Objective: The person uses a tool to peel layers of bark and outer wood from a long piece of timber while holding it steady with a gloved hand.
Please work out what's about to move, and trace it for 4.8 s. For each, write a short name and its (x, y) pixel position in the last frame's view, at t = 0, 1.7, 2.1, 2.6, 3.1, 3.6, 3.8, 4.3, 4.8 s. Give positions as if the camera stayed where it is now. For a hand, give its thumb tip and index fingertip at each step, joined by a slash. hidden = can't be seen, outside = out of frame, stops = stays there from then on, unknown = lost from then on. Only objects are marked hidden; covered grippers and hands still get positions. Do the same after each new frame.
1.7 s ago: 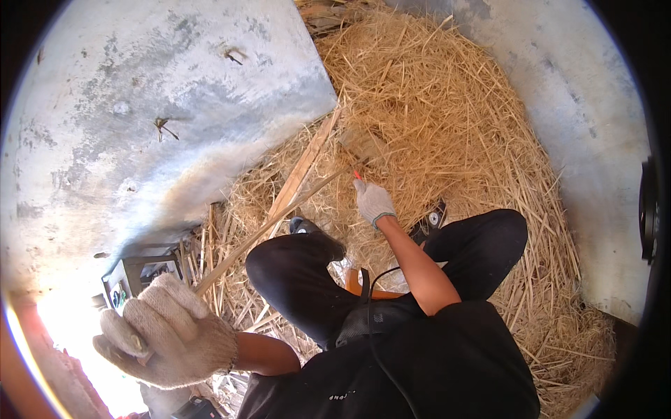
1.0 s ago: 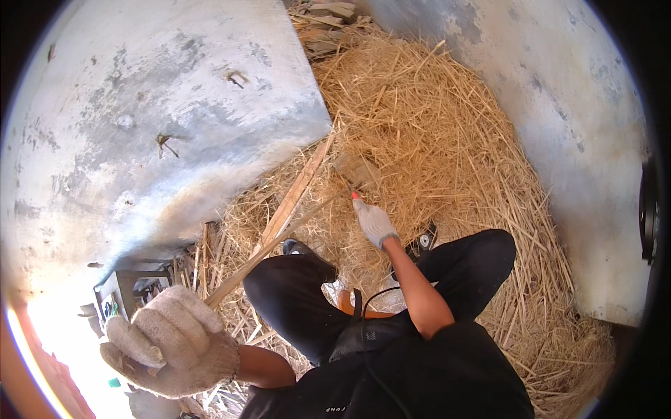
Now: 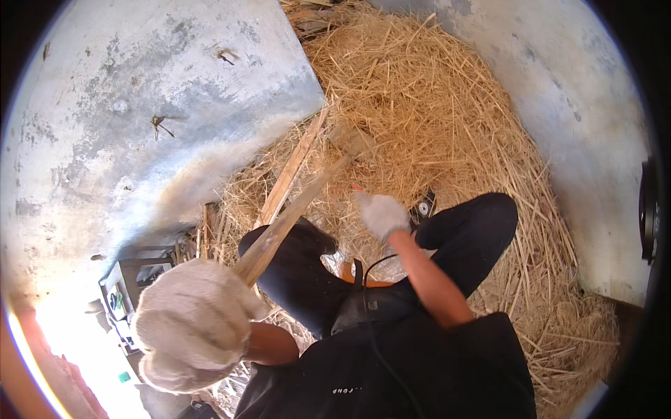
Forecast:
long thin wooden strip: (297, 209) (257, 193) (270, 189) (268, 168) (253, 192) (236, 209) (234, 208) (247, 173) (252, 163)
red-handled knife: (356, 189) (331, 174) (360, 166) (354, 175) (322, 170) (326, 178) (333, 175) (327, 158) (359, 160)
left hand: (173, 367)/(233, 363) (118, 286)/(152, 281) (130, 268)/(139, 268) (104, 307)/(142, 296) (111, 256)/(108, 268) (103, 286)/(125, 293) (95, 263)/(119, 279) (100, 222)/(116, 221) (93, 209)/(95, 214)
right hand: (357, 199)/(368, 207) (338, 181)/(339, 196) (354, 169)/(363, 188) (351, 175)/(357, 194) (322, 180)/(330, 188) (325, 185)/(336, 191) (331, 182)/(340, 191) (325, 165)/(336, 183) (359, 166)/(360, 181)

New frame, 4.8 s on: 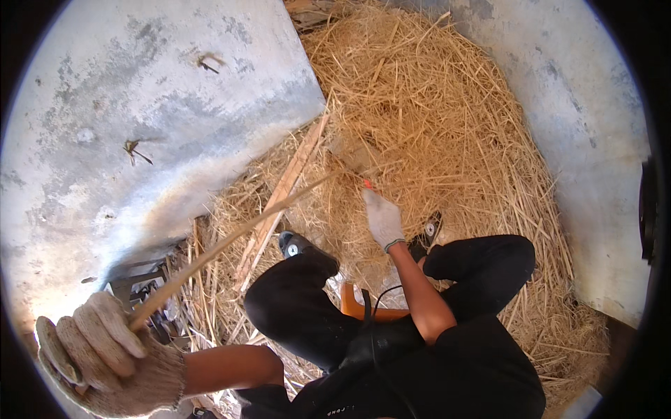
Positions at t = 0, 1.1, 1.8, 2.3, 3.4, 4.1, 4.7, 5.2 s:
long thin wooden strip: (250, 225) (252, 250) (278, 342) (269, 347) (253, 370) outside outside outside
red-handled knife: (367, 183) (350, 178) (375, 207) (353, 222) (278, 302) (311, 306) (392, 241) (350, 254)
left hand: (75, 324)/(77, 319) (73, 375)/(100, 386) outside outside outside outside unknown
right hand: (367, 193)/(366, 206) (353, 181)/(352, 202) (371, 216)/(380, 230) (350, 246)/(359, 249) (294, 325)/(298, 315) (315, 334)/(326, 326) (390, 253)/(392, 251) (348, 273)/(357, 272)

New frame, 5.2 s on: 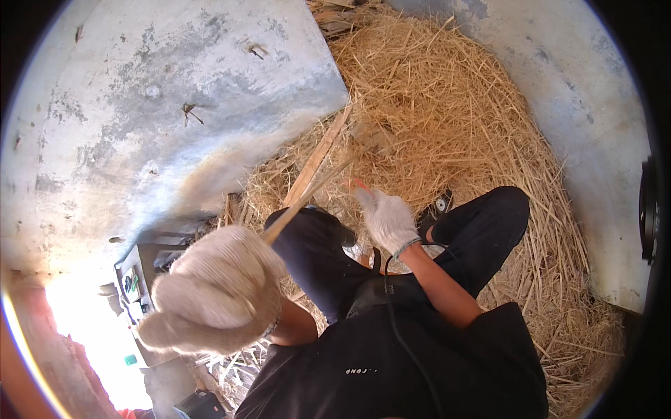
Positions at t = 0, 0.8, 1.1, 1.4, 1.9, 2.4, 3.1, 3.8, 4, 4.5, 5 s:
long thin wooden strip: (304, 199) (305, 183) (294, 170) (285, 163) (290, 162) (290, 162) (297, 156) (294, 161) (294, 171) (299, 158) (313, 145)
red-handled knife: (360, 184) (382, 185) (351, 176) (347, 171) (348, 171) (344, 168) (349, 160) (362, 155) (378, 153) (380, 158) (374, 155)
left hand: (190, 346)/(237, 318) (180, 330)/(229, 313) (112, 261)/(164, 264) (110, 262)/(159, 250) (130, 253)/(143, 241) (152, 211)/(129, 224) (125, 208)/(119, 216) (145, 204)/(92, 226) (136, 211)/(103, 226) (119, 223)/(126, 212) (112, 261)/(164, 257)
right hand: (357, 197)/(366, 205) (384, 193)/(388, 195) (350, 197)/(357, 192) (351, 184)/(363, 189) (353, 174)/(359, 182) (352, 173)/(360, 179) (358, 157)/(361, 172) (363, 159)/(373, 168) (372, 156)/(383, 170) (376, 158)/(382, 176) (373, 157)/(377, 174)

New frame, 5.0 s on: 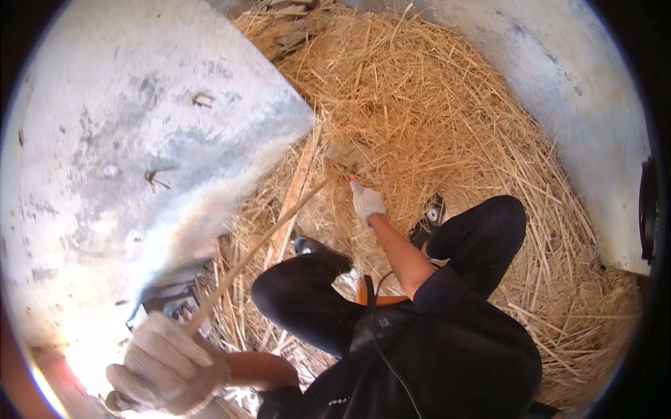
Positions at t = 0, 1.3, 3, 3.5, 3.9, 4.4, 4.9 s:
long thin wooden strip: (267, 236) (265, 286) (265, 292) (258, 265) (254, 250) (255, 246) (246, 259)
red-handled knife: (352, 178) (293, 273) (298, 259) (313, 223) (345, 189) (347, 175) (358, 169)
left hand: (129, 399)/(165, 391) (152, 386)/(199, 395) outside/(148, 404) (147, 408)/(126, 368) (146, 406)/(125, 359) (146, 395)/(135, 349) (126, 374)/(136, 336)
right hand: (351, 182)/(359, 196) (306, 285)/(315, 281) (312, 267)/(321, 268) (325, 224)/(333, 235) (350, 198)/(355, 212) (348, 182)/(353, 195) (363, 174)/(362, 198)

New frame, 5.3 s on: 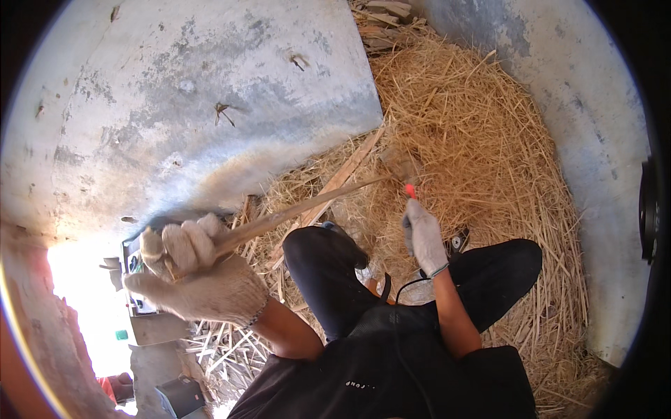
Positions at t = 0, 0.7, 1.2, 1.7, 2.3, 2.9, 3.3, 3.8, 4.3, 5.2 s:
long thin wooden strip: (294, 212) (309, 214) (373, 227) (406, 234) (378, 221) (353, 196) (337, 194) (318, 187) (331, 179) (319, 162)
red-handled knife: (410, 190) (346, 216) (347, 231) (415, 204) (395, 211) (400, 197) (392, 188) (386, 181) (425, 211) (401, 190)
left hand: (129, 274)/(163, 244) (188, 246)/(233, 218) (283, 251)/(273, 211) (340, 257)/(312, 223) (238, 267)/(269, 252) (212, 262)/(235, 278) (180, 247)/(207, 267) (156, 223)/(183, 247) (159, 209)/(179, 242) (137, 181)/(170, 140)
right hand: (411, 203)/(404, 226) (346, 246)/(354, 244) (346, 262)/(356, 264) (415, 235)/(408, 240) (404, 235)/(393, 240) (398, 214)/(397, 223) (394, 189)/(396, 204) (383, 187)/(389, 198) (410, 206)/(411, 222) (400, 194)/(404, 214)

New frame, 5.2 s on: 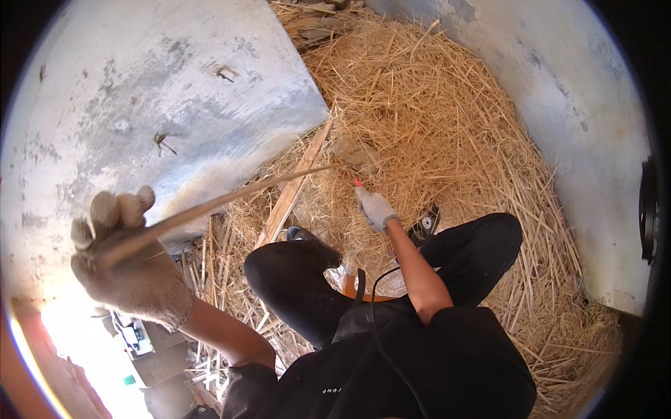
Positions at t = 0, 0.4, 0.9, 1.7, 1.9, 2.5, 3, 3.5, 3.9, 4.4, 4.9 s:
long thin wooden strip: (236, 195) (224, 218) (253, 281) (282, 288) (282, 294) (263, 276) (261, 271) (292, 245) (286, 245) (293, 242) (286, 238)
red-handled knife: (356, 182) (360, 165) (266, 261) (345, 229) (347, 229) (330, 234) (356, 212) (329, 231) (363, 211) (372, 205) (331, 216)
left hand: (76, 263)/(90, 217) (86, 249)/(104, 206) (138, 299)/(163, 282) (167, 317)/(176, 302) (166, 336)/(175, 316) (135, 348)/(155, 317) (123, 340)/(157, 323) (139, 346)/(183, 357) (153, 357)/(186, 360) (158, 282)/(173, 299) (149, 315)/(151, 303)
right hand: (356, 187)/(365, 206) (366, 179)/(369, 206) (282, 288)/(300, 278) (350, 259)/(353, 256) (347, 259)/(352, 261) (338, 258)/(345, 250) (357, 218)/(362, 221) (326, 247)/(337, 248) (364, 222)/(370, 230) (367, 207)/(374, 225) (331, 230)/(344, 235)

